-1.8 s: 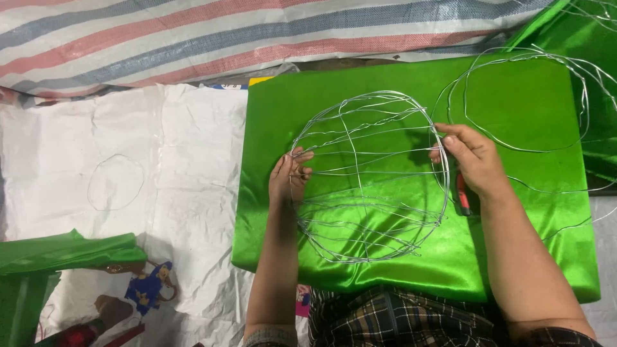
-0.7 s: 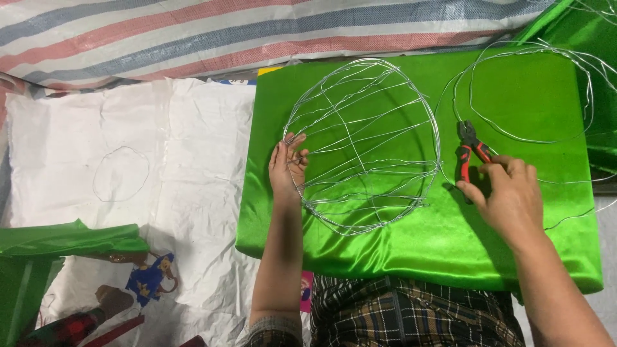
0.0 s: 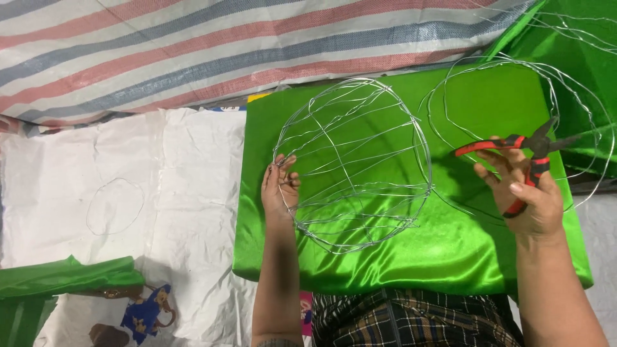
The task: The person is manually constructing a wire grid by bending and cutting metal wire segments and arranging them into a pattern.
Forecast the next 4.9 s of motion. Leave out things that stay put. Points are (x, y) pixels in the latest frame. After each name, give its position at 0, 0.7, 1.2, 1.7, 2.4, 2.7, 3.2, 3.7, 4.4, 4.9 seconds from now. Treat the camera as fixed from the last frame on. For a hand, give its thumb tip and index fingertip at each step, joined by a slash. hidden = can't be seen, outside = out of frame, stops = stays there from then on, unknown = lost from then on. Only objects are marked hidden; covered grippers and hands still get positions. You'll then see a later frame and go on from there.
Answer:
round wire grid: (352, 166) (353, 171) (349, 167) (347, 171) (346, 179) (356, 183) (374, 183) (376, 206) (390, 210) (390, 210)
red and black pliers: (525, 156) (438, 159) (434, 156) (435, 154) (450, 144) (437, 154) (450, 137) (410, 119) (408, 129) (385, 140)
left hand: (276, 165)/(283, 157) (277, 166)/(285, 158) (270, 168)/(279, 159) (266, 169)/(275, 160) (268, 168)/(279, 161) (276, 169)/(287, 163) (295, 168)/(269, 155) (343, 129)/(331, 132) (336, 148)/(340, 143) (350, 148)/(340, 144)
right hand: (510, 187)/(509, 159) (432, 174)/(436, 170) (431, 168)/(437, 175) (429, 168)/(431, 173) (438, 149)/(430, 148) (410, 175)/(416, 170) (428, 154)/(426, 148) (397, 141)/(398, 135) (416, 148)/(426, 143) (400, 156)/(408, 143)

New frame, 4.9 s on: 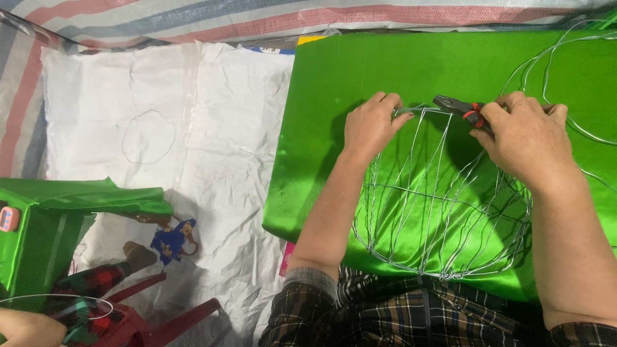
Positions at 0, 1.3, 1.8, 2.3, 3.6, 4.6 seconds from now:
round wire grid: (442, 195) (434, 197) (433, 197) (433, 198) (418, 188) (430, 188)
red and black pliers: (470, 114) (451, 113) (451, 114) (457, 112) outside (566, 177)
left hand: (410, 116)/(398, 110) (392, 103)/(391, 127) (387, 114)/(391, 110) (399, 120)/(398, 119) (393, 117)/(375, 121) (398, 116)/(380, 120)
right hand: (471, 135)/(484, 120) (459, 126)/(462, 102) (457, 125)/(458, 105) (462, 126)/(465, 101) outside (460, 123)/(463, 116)

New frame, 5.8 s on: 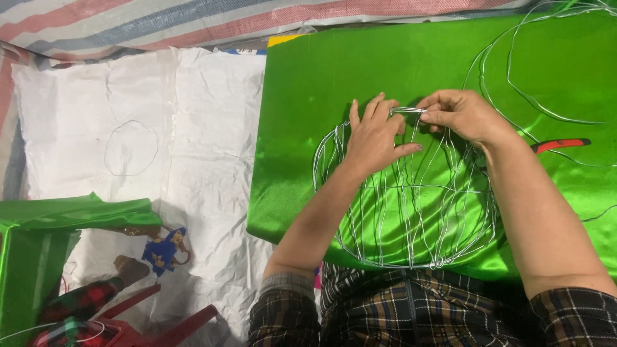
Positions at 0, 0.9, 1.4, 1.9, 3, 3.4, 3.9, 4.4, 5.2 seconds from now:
round wire grid: (405, 188) (404, 191) (405, 192) (405, 191) (387, 178) stops
left hand: (418, 147)/(401, 135) (415, 133)/(399, 132) (411, 134)/(398, 102) (410, 134)/(399, 103) (409, 115)/(397, 92) (428, 131)/(414, 92) (403, 118)/(392, 95) (407, 114)/(419, 94) (417, 110)/(414, 90)
right hand: (426, 119)/(421, 109) (417, 130)/(423, 116) (416, 128)/(418, 123) (412, 127)/(416, 116) (436, 119)/(436, 113) (431, 121)/(434, 115) (439, 119)/(438, 107) (426, 117)/(428, 103) (428, 110)/(430, 103)

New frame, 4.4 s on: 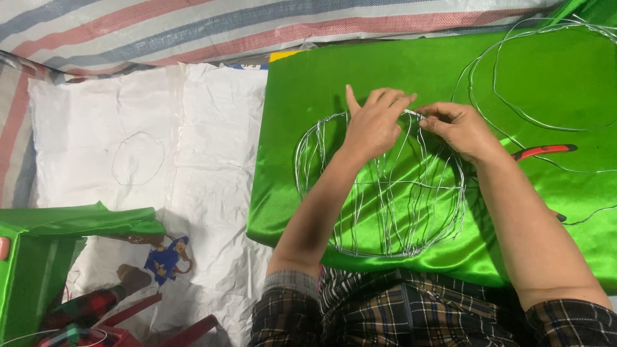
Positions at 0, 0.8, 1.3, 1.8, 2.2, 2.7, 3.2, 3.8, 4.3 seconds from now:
round wire grid: (380, 183) (383, 180) (386, 180) (382, 181) (383, 178) (381, 157) (381, 134) (378, 142) (382, 146)
left hand: (400, 122)/(410, 103) (409, 117)/(406, 100) (311, 150)/(295, 135) (318, 183)/(299, 166) (332, 179)/(304, 165) (412, 230)/(395, 190) (429, 202)/(442, 188) (412, 215)/(430, 202) (423, 224)/(433, 214)
right hand: (418, 124)/(419, 112) (419, 118)/(421, 111) (462, 116)/(453, 86) (455, 141)/(455, 138) (458, 126)/(451, 123) (467, 121)/(449, 121) (469, 122)/(455, 113) (452, 123)/(451, 124) (442, 131)/(447, 129)

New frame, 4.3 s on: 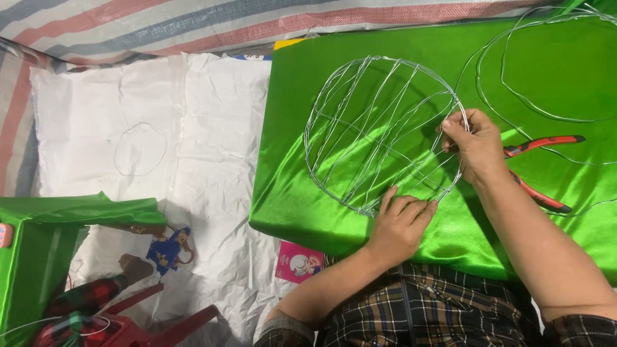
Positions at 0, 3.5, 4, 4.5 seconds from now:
round wire grid: (386, 137) (372, 139) stops
left hand: (425, 215)/(435, 205) (417, 219)/(421, 219) (411, 219)/(414, 220) (392, 196)/(364, 168)

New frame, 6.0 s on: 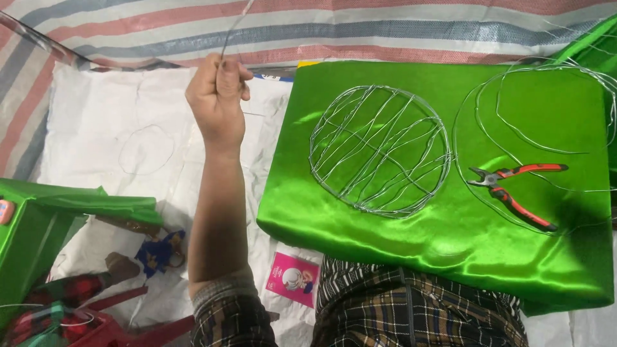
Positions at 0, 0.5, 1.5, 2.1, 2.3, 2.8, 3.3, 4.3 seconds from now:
round wire grid: (380, 150) (380, 150) (380, 150) (380, 150) (380, 150) (374, 172) stops
long wire strand: (246, 10) (268, 16) (453, 80) (444, 78) (442, 74) (438, 79) (441, 90) (491, 87)
left hand: (230, 63)/(245, 80) (270, 109)/(277, 109) (298, 153)/(306, 150) (302, 154)/(309, 155) (305, 160)/(311, 160) (303, 183)/(299, 171) (296, 185)/(300, 178) (324, 167)/(329, 159)

